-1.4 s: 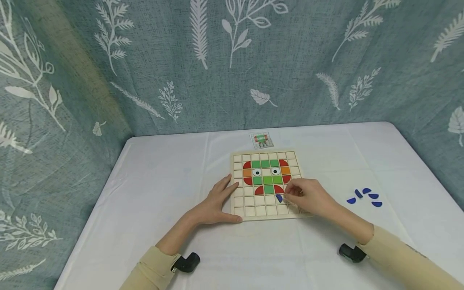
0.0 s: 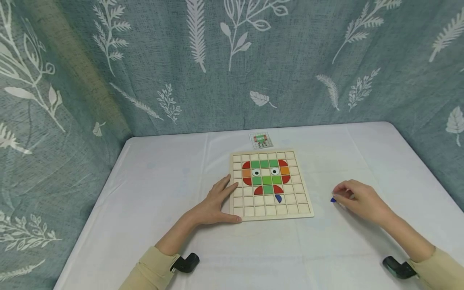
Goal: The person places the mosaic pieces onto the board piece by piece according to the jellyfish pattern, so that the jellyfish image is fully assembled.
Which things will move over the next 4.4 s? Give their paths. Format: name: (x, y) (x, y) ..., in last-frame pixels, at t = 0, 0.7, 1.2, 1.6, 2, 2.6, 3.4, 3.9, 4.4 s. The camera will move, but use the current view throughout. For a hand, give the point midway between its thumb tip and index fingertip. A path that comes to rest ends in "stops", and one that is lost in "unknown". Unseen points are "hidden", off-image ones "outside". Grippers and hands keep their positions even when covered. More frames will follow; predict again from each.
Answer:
blue semicircle mosaic piece: (334, 200) (326, 203) (303, 204) (281, 213) (278, 212) stops
blue semicircle mosaic piece: (366, 198) (366, 198) (366, 198) (366, 198) (366, 198) (366, 198) (367, 199) (356, 196) (348, 196)
blue semicircle mosaic piece: (359, 202) (359, 202) (359, 202) (359, 202) (359, 202) (359, 202) (359, 202) (357, 204) (351, 205)
right hand: (321, 194) (311, 200) (290, 203) (270, 213) (266, 212) (277, 209) (351, 196) (345, 195) (336, 194)

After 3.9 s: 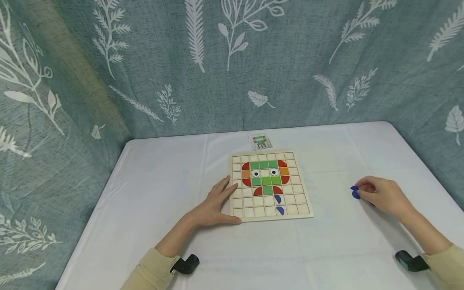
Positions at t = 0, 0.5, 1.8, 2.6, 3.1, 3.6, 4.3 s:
blue semicircle mosaic piece: (355, 188) (347, 188) (272, 197) (274, 199) (275, 200) (267, 199) (270, 198)
right hand: (344, 188) (335, 188) (263, 198) (258, 197) (263, 202) (258, 200) (258, 199)

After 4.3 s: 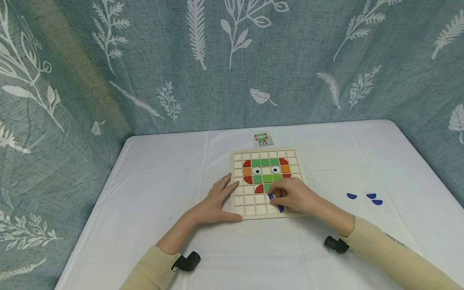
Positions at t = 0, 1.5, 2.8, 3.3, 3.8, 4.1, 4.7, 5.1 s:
blue semicircle mosaic piece: (352, 196) (334, 195) (280, 204) (273, 208) stops
blue semicircle mosaic piece: (371, 196) (371, 196) (371, 196) (371, 196) (371, 196) (371, 196) (371, 195) (358, 191)
right hand: (259, 198) (324, 193) (267, 204) (260, 207) (265, 204) (294, 193) (354, 193) (348, 190)

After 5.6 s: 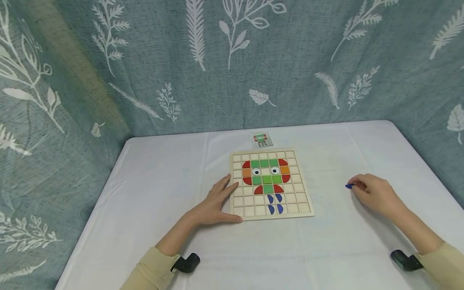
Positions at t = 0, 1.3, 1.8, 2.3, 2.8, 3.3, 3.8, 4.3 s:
blue semicircle mosaic piece: (349, 186) (302, 186) (262, 199) (259, 199) stops
right hand: (338, 185) (290, 186) (252, 199) (248, 199) (252, 197) (284, 189) (330, 190) (362, 201)

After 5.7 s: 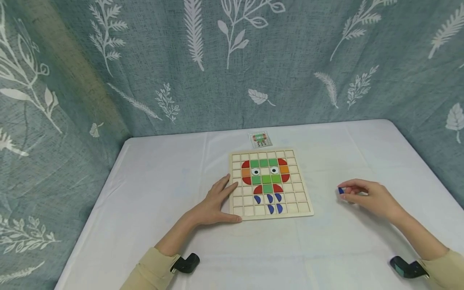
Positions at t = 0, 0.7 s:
blue semicircle mosaic piece: (341, 191) (272, 201)
right hand: (327, 189) (263, 201)

